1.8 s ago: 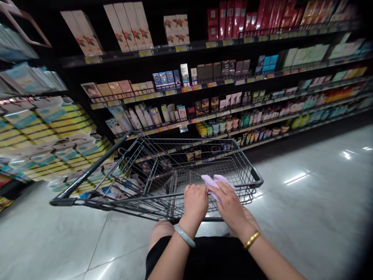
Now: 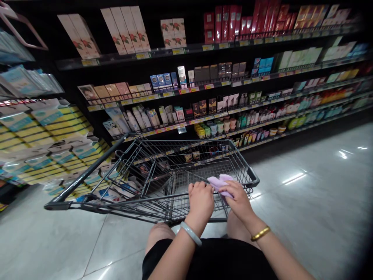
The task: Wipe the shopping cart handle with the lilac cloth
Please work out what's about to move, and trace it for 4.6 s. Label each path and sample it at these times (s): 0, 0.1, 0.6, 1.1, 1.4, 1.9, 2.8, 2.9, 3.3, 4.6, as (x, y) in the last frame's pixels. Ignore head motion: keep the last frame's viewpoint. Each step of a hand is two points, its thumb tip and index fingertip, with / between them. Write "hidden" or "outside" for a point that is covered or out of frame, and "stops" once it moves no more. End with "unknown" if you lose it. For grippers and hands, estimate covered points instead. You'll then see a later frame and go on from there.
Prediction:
lilac cloth: (220, 184) (221, 185) (231, 187) (238, 182) (232, 186) (245, 183) (221, 197) (217, 195) (211, 198) (195, 195)
left hand: (211, 189)/(210, 193) (213, 189)/(213, 193) (214, 190)/(213, 194) (214, 190)/(213, 194) (214, 189)/(213, 194) (212, 191)/(211, 196) (207, 193)/(210, 194) (202, 192)/(205, 194) (188, 193)/(188, 197) (184, 190)/(184, 194)
right hand: (228, 194)/(220, 190) (228, 196)/(220, 192) (236, 198)/(228, 193) (241, 194)/(233, 189) (242, 196)/(234, 192) (247, 193)/(239, 188) (226, 205)/(218, 202) (223, 205)/(215, 202) (216, 205)/(207, 203) (199, 203)/(190, 202)

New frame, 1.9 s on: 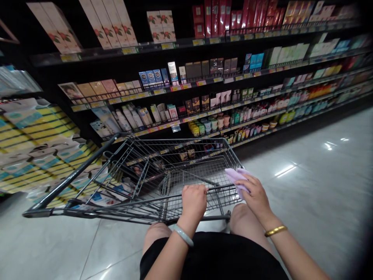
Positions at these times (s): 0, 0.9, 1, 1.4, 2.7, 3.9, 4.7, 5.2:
metal shopping cart: (156, 179) (156, 179) (155, 180) (156, 179) (163, 176) (168, 175) (173, 173) (175, 172)
lilac cloth: (238, 179) (215, 195) (210, 193) (204, 196) (189, 194) (179, 198) (184, 198) (164, 205)
left hand: (206, 189)/(205, 194) (200, 191)/(203, 192) (195, 191)/(199, 193) (181, 193)/(182, 197) (177, 190)/(177, 194) (169, 190)/(170, 193) (159, 191)/(163, 190) (149, 195)/(153, 196)
right hand: (239, 189)/(232, 185) (219, 203)/(212, 200) (216, 202)/(209, 200) (210, 203)/(200, 201) (193, 202)/(183, 201) (185, 205)/(176, 206) (189, 204)/(180, 204) (167, 212)/(163, 213)

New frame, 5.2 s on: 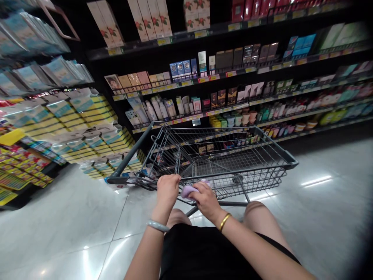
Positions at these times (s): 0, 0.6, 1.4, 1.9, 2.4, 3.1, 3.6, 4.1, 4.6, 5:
lilac cloth: (191, 190) (184, 189) (188, 178) (173, 174) (181, 178) (205, 175) (206, 175) (209, 177) (219, 179) (222, 184)
left hand: (179, 179)/(181, 181) (178, 181)/(182, 178) (176, 181)/(179, 180) (174, 182)/(177, 181) (174, 181)/(176, 183) (186, 176)/(186, 181) (184, 175)/(183, 180) (179, 174)/(178, 180) (205, 176)/(208, 173) (206, 177)/(206, 182)
right hand: (194, 196)/(190, 197) (178, 204)/(176, 203) (182, 194)/(176, 190) (180, 175)/(177, 170) (183, 180)/(187, 178) (203, 169)/(208, 173) (208, 169)/(212, 173) (212, 171)/(216, 174) (212, 176)/(214, 178) (225, 179)/(228, 181)

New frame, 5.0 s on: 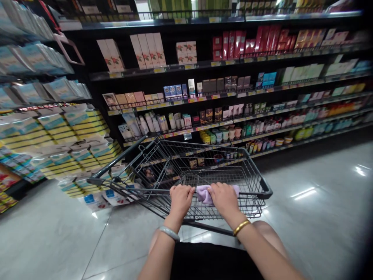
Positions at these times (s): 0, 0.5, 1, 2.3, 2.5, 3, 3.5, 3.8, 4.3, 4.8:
metal shopping cart: (188, 177) (186, 181) (185, 187) (185, 190) (186, 189) (187, 189) (187, 190) (192, 191) (201, 191) (210, 180)
lilac cloth: (207, 194) (211, 201) (217, 213) (237, 247) (236, 245) (240, 210) (247, 219) (251, 228) (259, 239) (254, 227)
left hand: (193, 188)/(192, 193) (193, 194)/(193, 198) (208, 206)/(207, 211) (222, 230)/(216, 235) (222, 230)/(216, 236) (224, 228)/(217, 235) (222, 225)/(216, 232) (223, 229)/(216, 236) (225, 229)/(217, 236) (215, 209)/(209, 217)
right hand: (210, 189)/(213, 191) (217, 198)/(220, 201) (221, 208)/(224, 211) (231, 233)/(234, 237) (233, 236)/(238, 240) (245, 216)/(246, 216) (252, 218)/(252, 219) (255, 224)/(256, 229) (262, 237)/(264, 240) (260, 230)/(257, 228)

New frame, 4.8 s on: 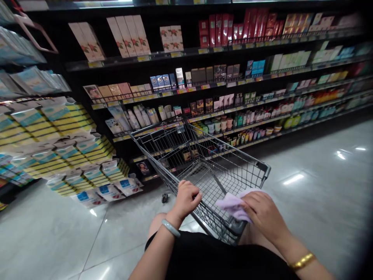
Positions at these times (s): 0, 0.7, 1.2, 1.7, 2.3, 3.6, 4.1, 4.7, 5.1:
metal shopping cart: (197, 167) (202, 165) (204, 166) (201, 167) (201, 167) (198, 167) stops
lilac cloth: (235, 205) (226, 200) (224, 200) (217, 197) (219, 197) (203, 201) (205, 200) (207, 201) (197, 204)
left hand: (201, 193)/(196, 200) (219, 210)/(219, 217) (206, 207)/(207, 214) (193, 198)/(196, 204) (203, 199)/(200, 202) (192, 197)/(191, 207) (191, 198)/(190, 208) (191, 199)/(189, 209) (188, 200)/(187, 210)
right hand: (240, 207)/(238, 205) (230, 203)/(227, 200) (226, 203)/(223, 197) (220, 205)/(213, 197) (221, 209)/(212, 204) (201, 207)/(196, 202) (207, 208)/(201, 204) (213, 205)/(208, 199) (202, 211)/(197, 204)

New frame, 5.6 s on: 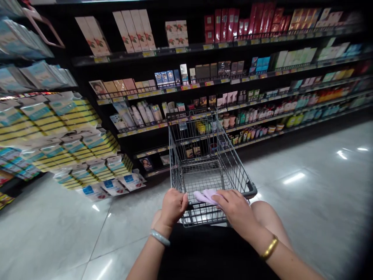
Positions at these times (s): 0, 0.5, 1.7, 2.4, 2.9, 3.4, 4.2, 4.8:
metal shopping cart: (203, 163) (204, 163) (207, 165) (212, 164) (213, 163) (216, 160) (221, 158) (221, 158)
lilac cloth: (207, 197) (223, 199) (209, 215) (211, 215) (215, 209) (215, 200) (210, 194) (206, 185)
left hand: (187, 194)/(184, 205) (182, 196)/(180, 207) (194, 212)/(191, 219) (183, 191)/(182, 199) (203, 199)/(208, 207) (194, 190)/(199, 202) (207, 204)/(202, 191) (193, 195)/(192, 196)
right hand: (222, 202)/(214, 197) (234, 200)/(229, 195) (222, 224)/(214, 216) (224, 219)/(215, 215) (227, 209)/(217, 207) (225, 204)/(217, 201) (209, 202)/(201, 198) (209, 186)/(205, 182)

